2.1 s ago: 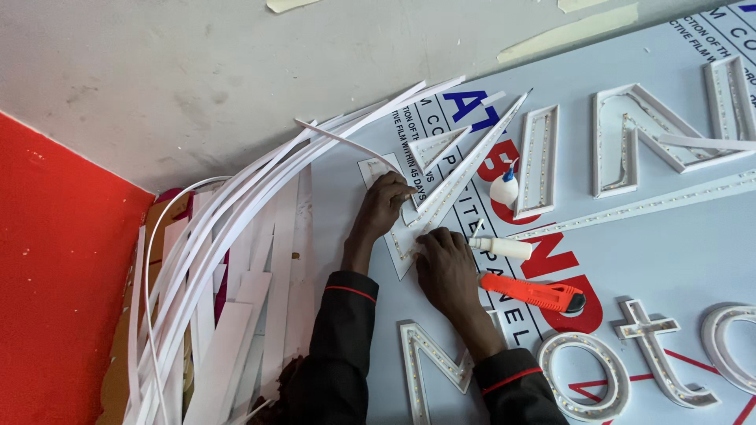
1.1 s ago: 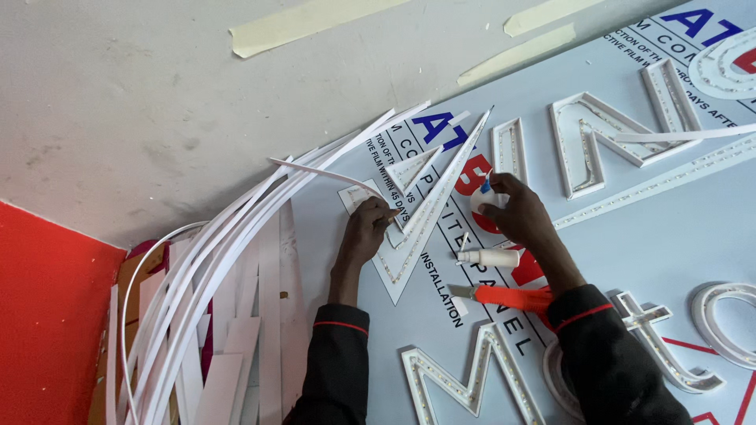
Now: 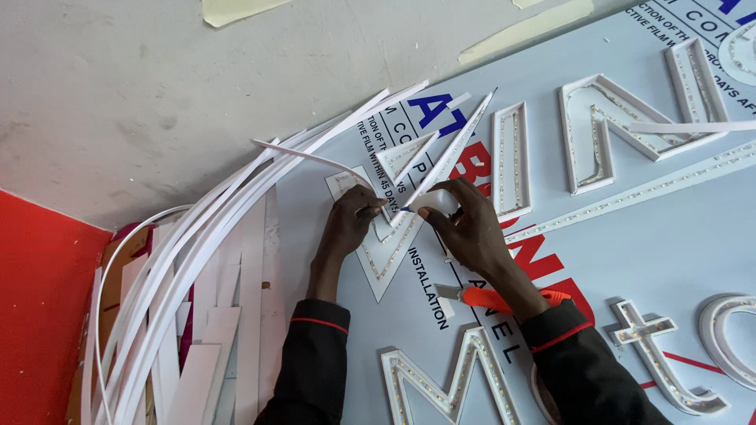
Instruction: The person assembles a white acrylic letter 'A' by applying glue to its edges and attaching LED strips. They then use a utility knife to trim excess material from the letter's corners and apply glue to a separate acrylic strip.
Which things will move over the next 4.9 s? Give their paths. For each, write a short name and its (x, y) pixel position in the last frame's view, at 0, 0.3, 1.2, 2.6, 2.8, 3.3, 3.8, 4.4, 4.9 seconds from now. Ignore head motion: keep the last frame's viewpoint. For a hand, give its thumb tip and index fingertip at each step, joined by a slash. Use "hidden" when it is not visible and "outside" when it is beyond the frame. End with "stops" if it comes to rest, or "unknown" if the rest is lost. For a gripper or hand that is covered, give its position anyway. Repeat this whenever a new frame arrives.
glue bottle with blue nozzle: (430, 204) (432, 204) (427, 212) (429, 207) (431, 206) (435, 199) (506, 178) (510, 189) (510, 189)
orange utility knife: (502, 300) (502, 300) (502, 300) (502, 300) (502, 300) (502, 300) (502, 300) (502, 300) (486, 300)
right hand: (423, 210)/(429, 192) (424, 209)/(431, 191) (415, 219)/(418, 201) (419, 213)/(425, 197) (423, 211)/(430, 194) (427, 207)/(440, 190) (493, 189)/(506, 169) (516, 213)/(532, 195) (502, 317)/(481, 286)

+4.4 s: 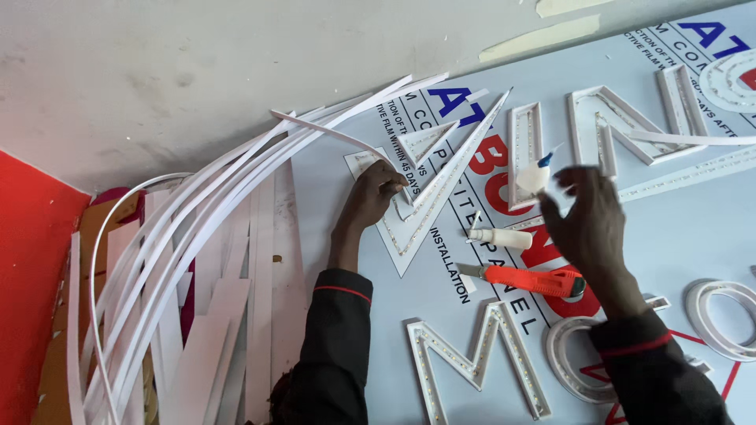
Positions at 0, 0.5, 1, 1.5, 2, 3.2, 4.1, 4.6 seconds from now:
orange utility knife: (532, 280) (509, 275) (463, 204) (447, 197) (445, 197) (488, 198) (491, 204) (486, 210)
thin white acrylic strip: (343, 136) (337, 135) (341, 134) (345, 131) (345, 131) (346, 129) (355, 128) (358, 127)
right hand: (542, 196)/(559, 180) (523, 291)/(505, 262) (471, 213)/(463, 201) (459, 208)/(447, 196) (464, 208)/(447, 195) (488, 210)/(487, 199) (487, 213)/(487, 201) (487, 222)/(486, 209)

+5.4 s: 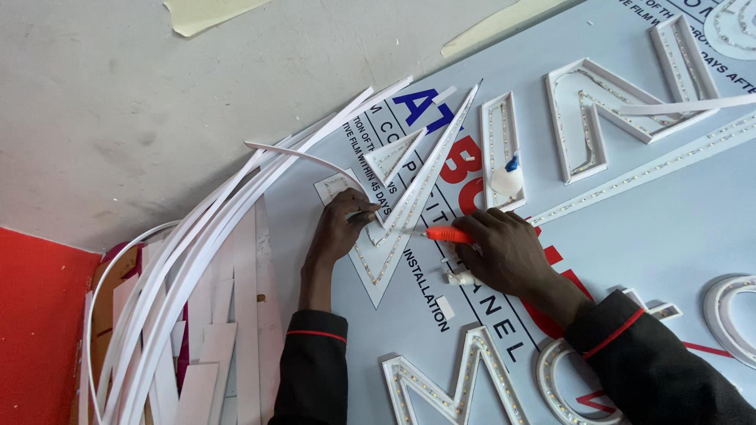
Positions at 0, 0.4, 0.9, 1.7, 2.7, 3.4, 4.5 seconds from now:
glue bottle with blue nozzle: (507, 181) (507, 181) (507, 191) (495, 196) (405, 206) (400, 207) (335, 243)
orange utility knife: (454, 235) (468, 269) stops
thin white acrylic strip: (317, 159) (316, 160) (314, 162) (317, 162) (311, 161) (306, 162) (289, 171)
left hand: (375, 212)/(380, 208) (374, 211)/(379, 208) (375, 214)/(379, 210) (375, 212)/(379, 206) (374, 213)/(378, 209) (371, 215)/(374, 209) (360, 217)/(358, 222)
right hand: (454, 249)/(455, 232) (459, 231)/(464, 229) (497, 201)/(498, 177) (481, 205)/(502, 179) (389, 212)/(402, 198) (388, 217)/(394, 200) (339, 250)/(323, 240)

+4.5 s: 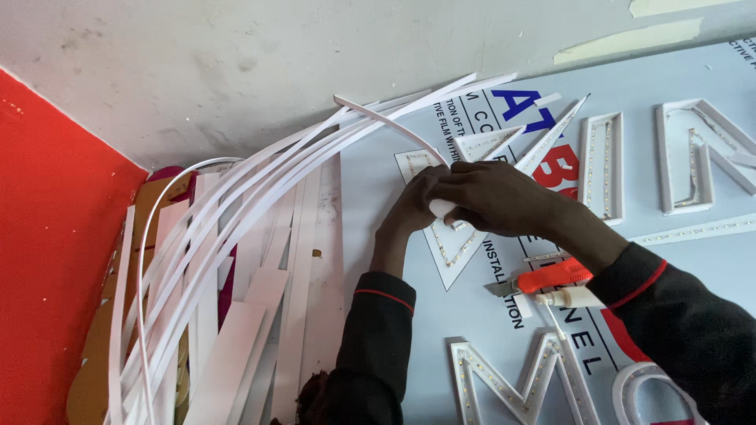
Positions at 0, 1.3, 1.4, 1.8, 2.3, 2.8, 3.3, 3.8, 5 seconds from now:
glue bottle with blue nozzle: (443, 208) (559, 201) stops
small white spray bottle: (572, 297) (565, 290) (572, 258) (490, 212) (484, 204) (493, 286) stops
thin white acrylic strip: (399, 128) (407, 130) (405, 128) (402, 129) (400, 128) (411, 129) (418, 127) (414, 128) (424, 125)
left hand: (456, 192)/(454, 197) (450, 193)/(471, 189) (458, 192)/(469, 191) (457, 192)/(468, 191) (458, 191)/(468, 192) (460, 191)/(472, 190) (458, 184)/(472, 177) (451, 168)/(443, 145) (450, 163)/(454, 155)
right hand: (446, 216)/(431, 203) (563, 309)/(543, 274) (556, 273)/(559, 249) (481, 204)/(483, 208) (475, 198)/(485, 208) (504, 211)/(515, 237) (500, 223)/(506, 239) (489, 225)/(496, 240) (490, 232)/(496, 238)

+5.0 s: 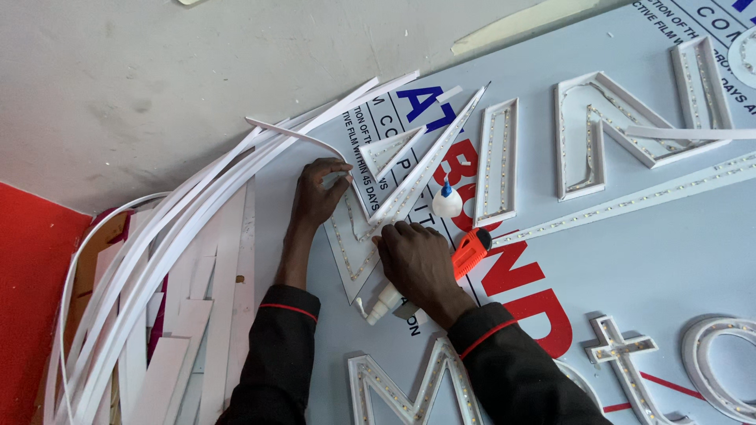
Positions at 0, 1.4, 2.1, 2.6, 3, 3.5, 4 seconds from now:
glue bottle with blue nozzle: (446, 203) (444, 201) (356, 186) (318, 199) (328, 204) (322, 214) (331, 166)
thin white acrylic strip: (315, 142) (307, 140) (296, 142) (289, 141) (286, 144) (284, 146) (293, 143)
left hand: (349, 175)/(353, 166) (344, 176)/(349, 168) (341, 180)/(348, 169) (342, 183)/(344, 165) (333, 181)/(339, 181) (334, 181)/(338, 174) (344, 178)/(347, 171)
right hand: (379, 243)/(388, 248) (451, 213)/(457, 170) (344, 202)/(333, 180) (317, 205)/(304, 205) (337, 195)/(302, 204) (336, 218)/(298, 219) (323, 185)/(311, 159)

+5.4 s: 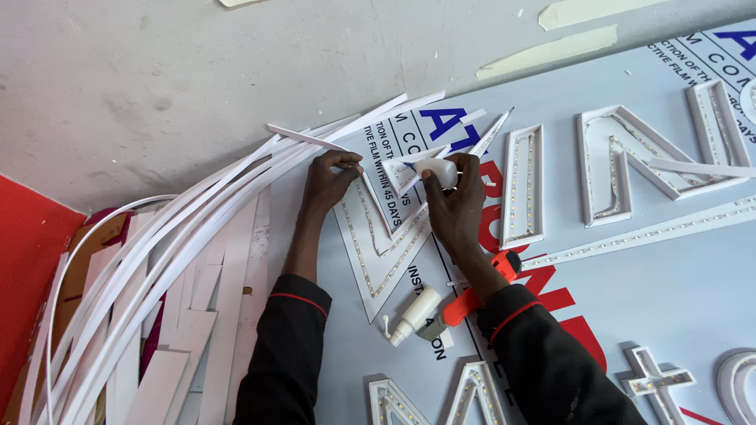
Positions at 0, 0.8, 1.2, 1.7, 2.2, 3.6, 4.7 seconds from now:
glue bottle with blue nozzle: (436, 172) (421, 175) (427, 174) (424, 177) (427, 177) (393, 196) (410, 182)
thin white acrylic strip: (325, 144) (316, 138) (306, 141) (290, 197) stops
left hand: (359, 171)/(363, 158) (355, 162)/(363, 161) (360, 168)/(363, 165) (334, 165)/(338, 153) (365, 169)/(364, 164) stops
right hand: (429, 168)/(449, 159) (407, 175)/(423, 159) (412, 171)/(432, 159) (409, 174)/(430, 160) (411, 175)/(431, 160) (384, 195)/(392, 191) (406, 177)/(409, 175)

